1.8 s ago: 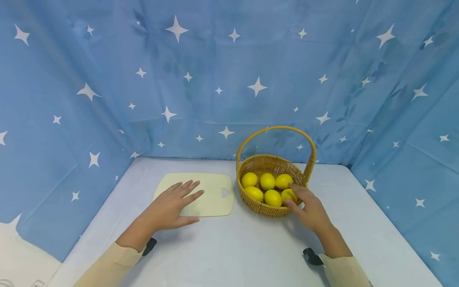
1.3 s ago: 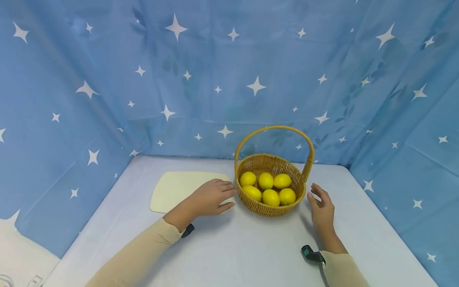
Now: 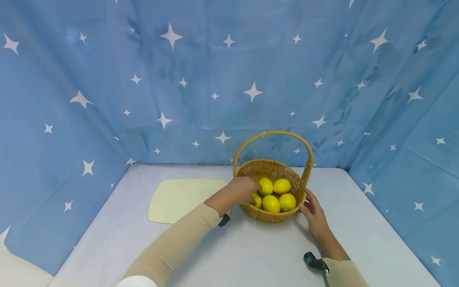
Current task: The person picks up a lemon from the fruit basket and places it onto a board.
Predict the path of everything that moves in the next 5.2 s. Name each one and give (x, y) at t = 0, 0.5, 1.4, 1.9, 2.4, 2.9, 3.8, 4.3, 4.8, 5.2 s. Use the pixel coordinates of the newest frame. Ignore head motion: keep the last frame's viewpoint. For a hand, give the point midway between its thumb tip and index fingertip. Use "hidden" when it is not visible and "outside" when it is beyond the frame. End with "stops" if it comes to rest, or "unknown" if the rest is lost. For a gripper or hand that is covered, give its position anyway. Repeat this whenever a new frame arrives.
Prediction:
yellow lemon: (255, 201) (255, 202) (257, 196) (257, 191) (250, 191) (235, 192) (220, 184) stops
left hand: (262, 199) (264, 202) (266, 198) (265, 194) (259, 195) (244, 196) (228, 188) stops

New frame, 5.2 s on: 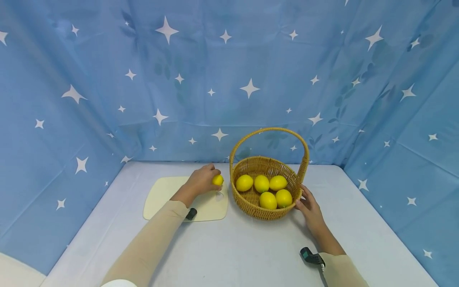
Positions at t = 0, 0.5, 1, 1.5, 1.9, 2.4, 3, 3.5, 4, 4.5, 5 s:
left hand: (224, 183) (223, 183) (222, 183) (221, 182) (222, 181) (225, 186) (243, 197) (261, 197) (271, 196) (272, 199) (275, 203)

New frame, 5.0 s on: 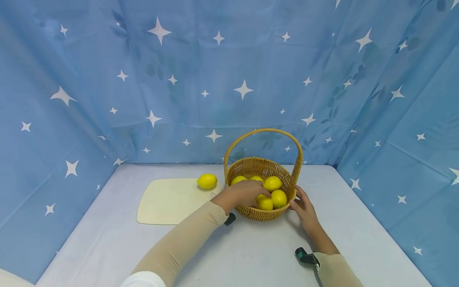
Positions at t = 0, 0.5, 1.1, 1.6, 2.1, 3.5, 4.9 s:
yellow lemon: (265, 203) (265, 203) (263, 197) (259, 192) (247, 193) (212, 203) (209, 206)
left hand: (270, 203) (270, 204) (269, 199) (263, 194) (251, 196) (216, 207) (213, 207)

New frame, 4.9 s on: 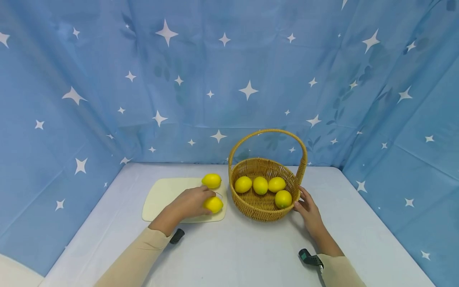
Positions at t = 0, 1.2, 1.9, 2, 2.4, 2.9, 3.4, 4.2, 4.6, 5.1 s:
yellow lemon: (283, 199) (283, 199) (283, 199) (283, 199) (283, 199) (283, 203) (279, 204) (276, 205) (272, 203) (262, 196)
left hand: (217, 207) (230, 203) (269, 200) (273, 199) (285, 200) (291, 206) (285, 201) (281, 203) (278, 203) (268, 198)

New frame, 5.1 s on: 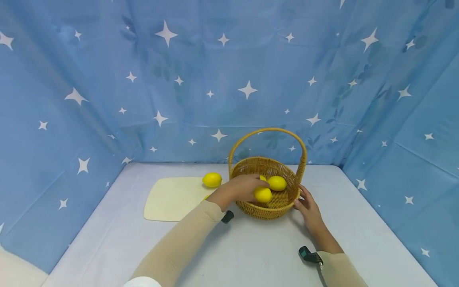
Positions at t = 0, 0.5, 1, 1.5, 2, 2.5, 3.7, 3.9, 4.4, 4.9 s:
yellow lemon: (263, 195) (257, 188) (249, 185) (233, 186) (215, 185) (202, 184) (187, 182) stops
left hand: (268, 196) (262, 190) (255, 187) (238, 188) (219, 187) (207, 186) (191, 182) stops

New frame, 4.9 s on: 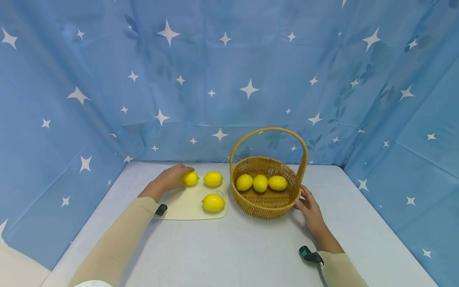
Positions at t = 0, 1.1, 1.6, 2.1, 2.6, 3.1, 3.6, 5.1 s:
left hand: (193, 179) (194, 180) (195, 178) (200, 181) (219, 191) (241, 195) (256, 192) (258, 185)

